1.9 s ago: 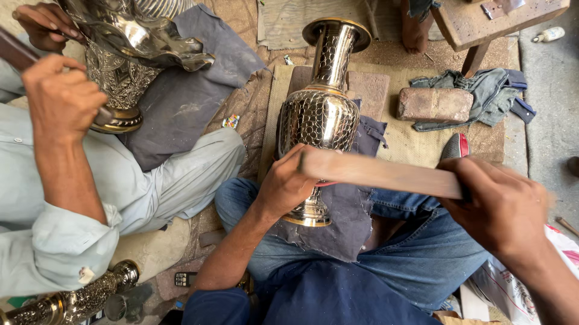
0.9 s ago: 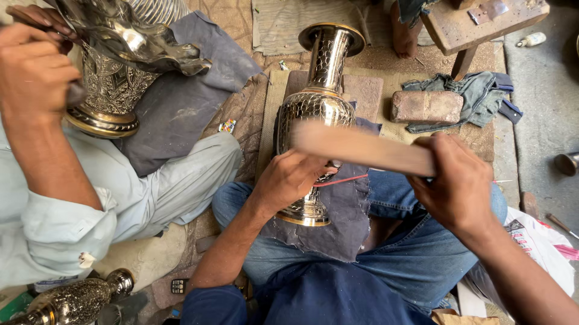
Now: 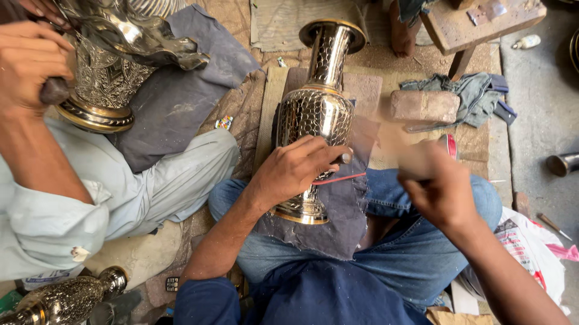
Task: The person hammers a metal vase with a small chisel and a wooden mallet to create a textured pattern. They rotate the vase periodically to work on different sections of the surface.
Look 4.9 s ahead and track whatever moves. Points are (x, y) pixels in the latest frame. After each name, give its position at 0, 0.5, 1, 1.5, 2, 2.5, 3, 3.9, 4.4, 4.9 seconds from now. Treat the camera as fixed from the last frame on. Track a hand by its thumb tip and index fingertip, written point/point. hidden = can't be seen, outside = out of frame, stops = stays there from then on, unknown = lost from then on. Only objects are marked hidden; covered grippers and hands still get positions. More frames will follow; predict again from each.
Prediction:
flat wooden mallet: (403, 149) (473, 130) (433, 126) (507, 163) (404, 129) (396, 155) (497, 121) (383, 166) (392, 174) (428, 165)
small metal chisel: (344, 158) (348, 156) (328, 155) (328, 158) (315, 166) (313, 163) (319, 161) hidden hidden (338, 160)
left hand: (332, 168)/(342, 153) (332, 169)/(346, 151) (328, 164)/(335, 148) (332, 165)/(333, 148) (320, 167)/(320, 156) (320, 163)/(321, 152) (321, 166)/(325, 150) (320, 165)/(324, 152) (320, 166)/(330, 152) (328, 171)/(337, 153)
right hand: (408, 178)/(413, 160) (411, 166)/(414, 167) (424, 175)/(446, 164) (439, 180)/(462, 145) (444, 184)/(457, 140) (424, 188)/(433, 141) (417, 179)/(425, 170) (435, 187)/(441, 163) (447, 205)/(461, 188) (424, 202)/(447, 181)

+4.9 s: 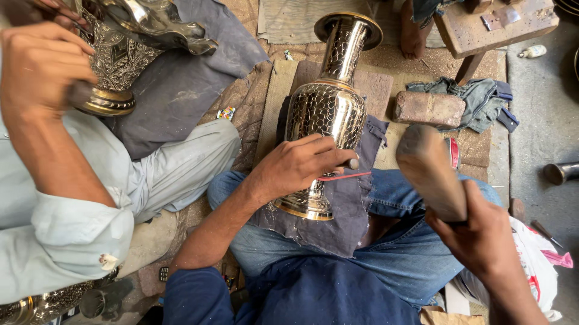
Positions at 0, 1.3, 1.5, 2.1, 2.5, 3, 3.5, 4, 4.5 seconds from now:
flat wooden mallet: (434, 176) (452, 195) (451, 195) (433, 187) (464, 127) (471, 164) (431, 157) (482, 155) (502, 186)
small metal chisel: (349, 163) (359, 168) (360, 170) (325, 148) (334, 157) (336, 156) (339, 156) (346, 159) (344, 155)
left hand: (337, 174)/(349, 157) (341, 174)/(360, 157) (338, 167)/(363, 157) (330, 164)/(338, 148) (331, 169)/(339, 147) (331, 168)/(337, 144) (332, 169)/(345, 146) (336, 175)/(350, 150) (337, 172)/(352, 141)
right hand: (426, 212)/(451, 193) (433, 228)/(453, 219) (437, 228)/(460, 224) (448, 218)/(465, 209) (441, 181)/(465, 169) (440, 182)/(462, 171) (465, 195)/(479, 173) (450, 184)/(475, 172) (461, 172)/(475, 155)

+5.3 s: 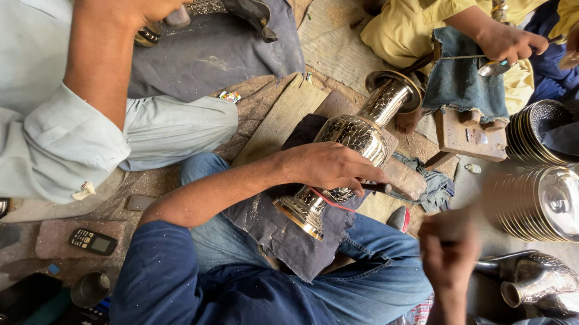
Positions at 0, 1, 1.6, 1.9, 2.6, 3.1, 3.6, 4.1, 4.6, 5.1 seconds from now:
flat wooden mallet: (470, 212) (477, 244) (490, 268) (465, 270) (427, 243) (459, 236) (493, 235) (506, 204) (445, 193) (418, 187)
small metal chisel: (377, 187) (382, 191) (382, 197) (382, 200) (397, 160) (389, 178) (388, 175) (386, 177) stops
left hand: (363, 196)/(388, 182) (366, 199)/(395, 186) (362, 203)/(393, 193) (361, 203)/(392, 199) (397, 174)/(417, 167) (378, 186)/(398, 166) (375, 187)/(395, 166) (373, 188)/(391, 170) (374, 189)/(394, 169) (371, 188)/(397, 174)
right hand: (427, 222)/(436, 219) (421, 240)/(433, 238) (426, 257)/(433, 262) (408, 259)/(417, 268) (401, 260)/(413, 264) (409, 254)/(422, 244) (440, 226)/(455, 220) (441, 217)/(452, 214) (430, 219)/(455, 214) (429, 228)/(447, 217)

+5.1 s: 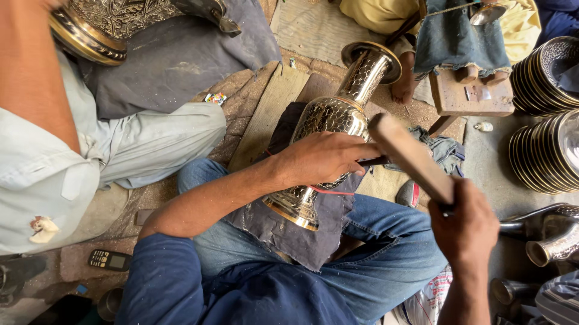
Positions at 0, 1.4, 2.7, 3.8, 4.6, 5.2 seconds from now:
flat wooden mallet: (413, 161) (418, 171) (495, 181) (497, 180) (463, 146) (424, 148)
small metal chisel: (373, 162) (377, 164) (367, 155) (351, 126) (358, 131) (367, 141)
left hand: (360, 172)/(384, 153) (363, 178)/(391, 157) (359, 166)/(375, 140) (353, 145)/(356, 125) (360, 146)/(361, 126) (365, 154)/(371, 132)
right hand: (432, 201)/(448, 187) (424, 205)/(440, 194) (446, 212)/(459, 206) (464, 223)/(489, 222) (480, 193)/(503, 172) (454, 187)/(468, 158)

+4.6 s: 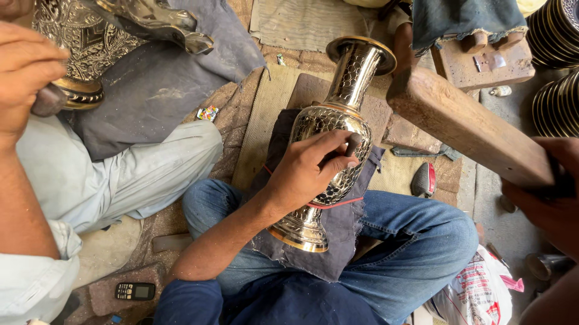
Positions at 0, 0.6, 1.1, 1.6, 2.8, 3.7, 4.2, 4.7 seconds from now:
flat wooden mallet: (479, 131) (432, 144) (520, 189) (530, 134) (433, 157) (535, 171) (536, 137) (502, 125)
small metal chisel: (352, 144) (364, 154) (363, 155) (364, 154) (364, 155) (369, 158) (373, 161) (352, 140)
left hand: (356, 161)/(354, 138) (363, 168)/(366, 144) (361, 168)/(366, 143) (359, 170)/(368, 142) (362, 167)/(367, 146) (366, 174)/(374, 147) (366, 176)/(377, 149) (359, 163)/(368, 129)
right hand: (504, 183)/(530, 158) (471, 185)/(486, 152) (462, 192)/(473, 178) (455, 188)/(464, 175) (462, 191)/(482, 168) (458, 176)/(474, 163) (454, 179)/(462, 169) (464, 185)/(492, 172)

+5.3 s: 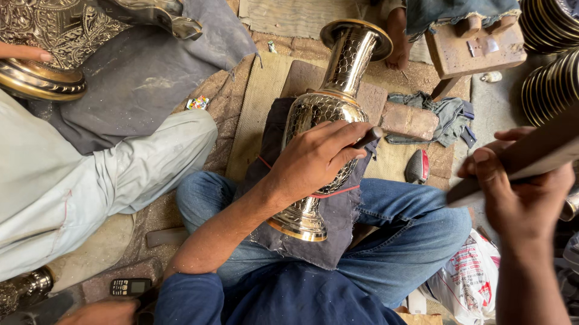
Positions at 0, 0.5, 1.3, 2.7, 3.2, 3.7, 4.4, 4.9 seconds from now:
flat wooden mallet: (525, 158) (511, 139) (521, 123) (499, 93) (436, 113) (420, 125) (400, 140) (387, 138)
small metal chisel: (367, 138) (369, 138) (369, 133) (366, 136) (363, 135) (325, 137) (189, 287) hidden
left hand: (364, 154)/(369, 126) (363, 155)/(375, 122) (362, 152)/(371, 120) (361, 153)/(369, 122) (360, 152)/(367, 121) (327, 144)/(327, 129) (197, 285)/(185, 280) (196, 283)/(193, 281)
right hand: (470, 155)/(495, 137) (460, 158)/(477, 139) (457, 152)/(484, 134) (440, 154)/(465, 132) (452, 155)/(475, 127) (453, 168)/(469, 149) (396, 183)/(406, 169) (384, 183)/(399, 167)

